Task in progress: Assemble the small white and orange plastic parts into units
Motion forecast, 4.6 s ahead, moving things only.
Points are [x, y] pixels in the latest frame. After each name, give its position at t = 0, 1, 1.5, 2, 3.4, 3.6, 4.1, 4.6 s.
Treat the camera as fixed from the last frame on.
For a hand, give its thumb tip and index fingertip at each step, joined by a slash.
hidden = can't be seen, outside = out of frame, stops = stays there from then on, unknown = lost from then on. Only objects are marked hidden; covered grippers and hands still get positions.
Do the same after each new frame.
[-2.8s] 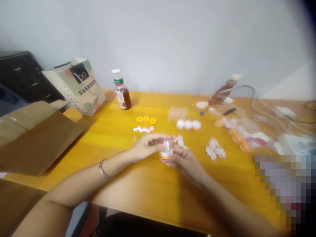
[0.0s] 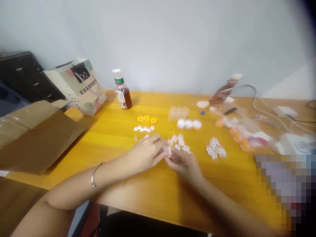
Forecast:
white and orange plastic unit: [167, 153] [167, 155] [167, 161] [168, 158] [163, 160] [163, 160] [165, 160] [167, 159]
left hand: [168, 153]/[166, 148] [164, 147]/[170, 144] [171, 149]/[161, 151] [165, 151]/[170, 146] [160, 159]/[172, 154] [162, 150]/[167, 148] [162, 149]/[169, 145] [169, 149]/[169, 148]
right hand: [165, 159]/[162, 154] [164, 158]/[160, 151] [161, 166]/[158, 160] [166, 160]/[161, 152] [164, 161]/[159, 157] [164, 161]/[159, 155] [165, 160]/[161, 155] [167, 159]/[162, 154]

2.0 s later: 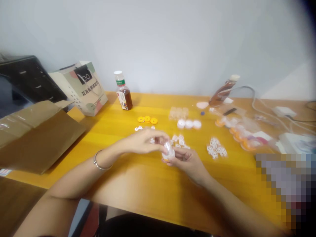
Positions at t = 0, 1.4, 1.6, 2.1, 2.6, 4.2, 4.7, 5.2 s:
white and orange plastic unit: [168, 156] [163, 159] [163, 159] [165, 158] [167, 158] [169, 149] [201, 136] [223, 127]
clear plastic cap: [168, 147] [162, 151] [162, 148] [165, 149] [167, 150] [170, 146] hidden hidden
left hand: [166, 149]/[170, 145] [161, 156]/[172, 152] [162, 148]/[167, 146] [163, 147]/[169, 143] [169, 147]/[169, 146] [169, 152]/[169, 143] [160, 201]/[174, 177] [160, 200]/[174, 178]
right hand: [167, 158]/[161, 151] [164, 160]/[159, 156] [164, 160]/[159, 154] [166, 158]/[161, 154] [167, 157]/[162, 153] [164, 156]/[165, 144] unknown

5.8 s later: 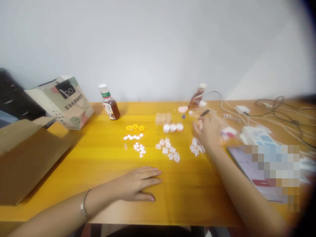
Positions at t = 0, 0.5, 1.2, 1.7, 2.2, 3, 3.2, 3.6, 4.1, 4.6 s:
orange plastic disc: [129, 128] [129, 128] [129, 128] [130, 127] [134, 131] [146, 163] [147, 164] stops
small white plastic disc: [125, 138] [125, 137] [136, 152] [145, 164] [145, 164] hidden hidden hidden hidden hidden
tiny metal pin: hidden hidden hidden hidden hidden hidden hidden hidden [125, 144] [133, 146]
left hand: [153, 203]/[163, 180] [127, 141]/[129, 138] [148, 166]/[151, 166] [130, 128]/[128, 122] [135, 134]/[135, 129] [146, 164]/[147, 163] [147, 165]/[147, 165] [131, 148]/[133, 148] [125, 143]/[126, 144] [131, 147]/[132, 147]
right hand: [195, 122]/[199, 119] [153, 170]/[158, 175] [156, 163]/[164, 169] [156, 163]/[164, 169] [156, 163]/[165, 168] [155, 162]/[164, 168] [155, 162]/[163, 168] [156, 162]/[164, 167] [156, 162]/[164, 167] [152, 159]/[153, 162]

